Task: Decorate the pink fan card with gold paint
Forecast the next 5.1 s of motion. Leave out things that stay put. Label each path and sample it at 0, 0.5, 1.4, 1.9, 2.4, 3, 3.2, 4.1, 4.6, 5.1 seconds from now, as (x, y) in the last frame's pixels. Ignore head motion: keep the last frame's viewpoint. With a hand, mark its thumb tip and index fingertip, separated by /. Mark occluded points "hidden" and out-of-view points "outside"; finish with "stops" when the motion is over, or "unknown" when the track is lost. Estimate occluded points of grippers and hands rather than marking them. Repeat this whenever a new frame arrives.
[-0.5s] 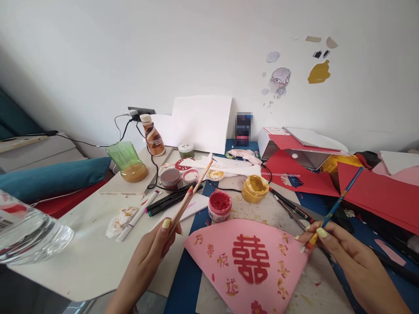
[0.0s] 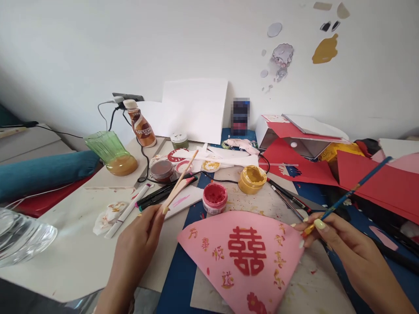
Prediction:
blue-handled paintbrush: (346, 197) (355, 201) (376, 235) (325, 184) (259, 157) (242, 174) (241, 176) (253, 158) (341, 204) (318, 209)
pair of wooden sculpting tools: (174, 192) (166, 204) (172, 207) (174, 208) (173, 209) (172, 210) (174, 209) (173, 208) (171, 212) (171, 212)
left hand: (164, 212)/(164, 211) (159, 216)/(158, 210) (165, 216)/(162, 210) (160, 215)/(158, 214) (158, 217)/(156, 216) (158, 218)/(158, 217) (157, 220)/(158, 218) (158, 221)/(159, 213) (199, 244)/(194, 207) (213, 285)/(203, 215)
right hand: (316, 226)/(304, 228) (316, 227)/(305, 223) (313, 228)/(307, 224) (273, 193)/(271, 190) (224, 180)/(227, 189) (215, 186)/(218, 193) (217, 187)/(218, 194) (222, 182)/(223, 189) (290, 209)/(282, 211) (270, 220)/(263, 221)

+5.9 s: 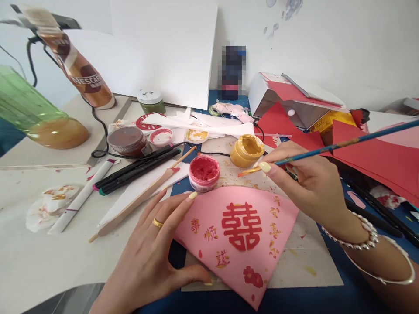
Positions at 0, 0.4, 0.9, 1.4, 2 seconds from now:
blue-handled paintbrush: (329, 148) (301, 106) (289, 114) stops
left hand: (208, 272)/(193, 197) (208, 284)/(191, 197) (208, 278)/(191, 195) (209, 276)/(191, 196) (208, 273)/(190, 194)
right hand: (268, 169)/(261, 170) (235, 142)/(235, 149) (229, 147)/(229, 155) (229, 148)/(231, 155) (235, 145)/(232, 151)

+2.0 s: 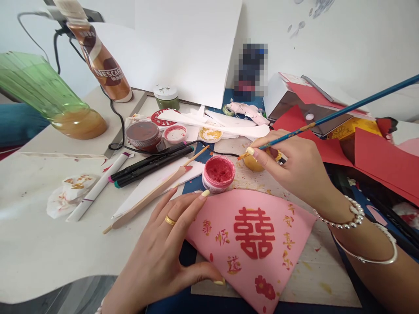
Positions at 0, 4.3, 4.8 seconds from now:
blue-handled paintbrush: (324, 120) (366, 93) (359, 185)
left hand: (220, 278)/(208, 196) (204, 257)/(197, 195) (220, 269)/(214, 195)
right hand: (257, 149)/(251, 155) (303, 115)/(307, 136) (315, 194)/(304, 199)

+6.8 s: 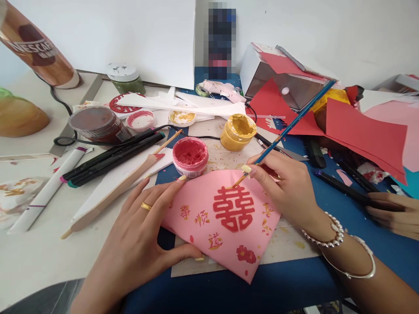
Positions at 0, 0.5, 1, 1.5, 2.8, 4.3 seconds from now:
blue-handled paintbrush: (283, 134) (285, 136) (286, 135) (286, 138) (289, 139) (293, 138)

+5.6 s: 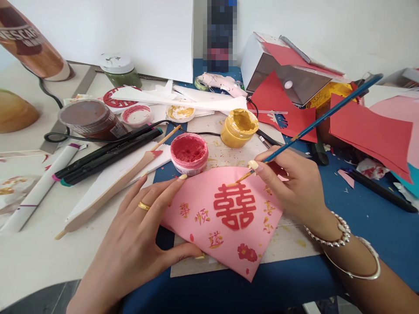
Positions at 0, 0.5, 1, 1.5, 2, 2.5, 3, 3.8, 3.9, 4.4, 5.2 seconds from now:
blue-handled paintbrush: (306, 131) (312, 129) (310, 129) (312, 128) (315, 128) (315, 127) (314, 126) (313, 125) (314, 125) (316, 126) (321, 124)
right hand: (255, 164)/(256, 173) (256, 163)/(258, 172) (256, 163)/(260, 172) (256, 163)/(261, 173) (258, 162)/(261, 172) (261, 163)/(264, 174) stops

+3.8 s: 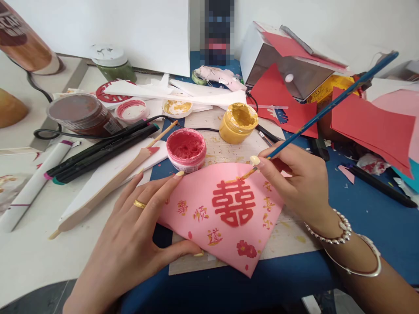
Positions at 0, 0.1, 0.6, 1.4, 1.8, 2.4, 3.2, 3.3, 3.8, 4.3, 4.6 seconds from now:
blue-handled paintbrush: (316, 119) (316, 119) (318, 119) (324, 118) (323, 117) (323, 117) (322, 117) (321, 118) (330, 129) stops
right hand: (257, 160)/(262, 171) (258, 159)/(262, 170) (259, 160)/(264, 171) (261, 160)/(264, 171) (260, 160)/(263, 169) (262, 160)/(264, 169) (261, 162)/(264, 172) (262, 163)/(264, 173) (265, 167)/(264, 173) (260, 170)/(261, 177) (259, 170)/(261, 179)

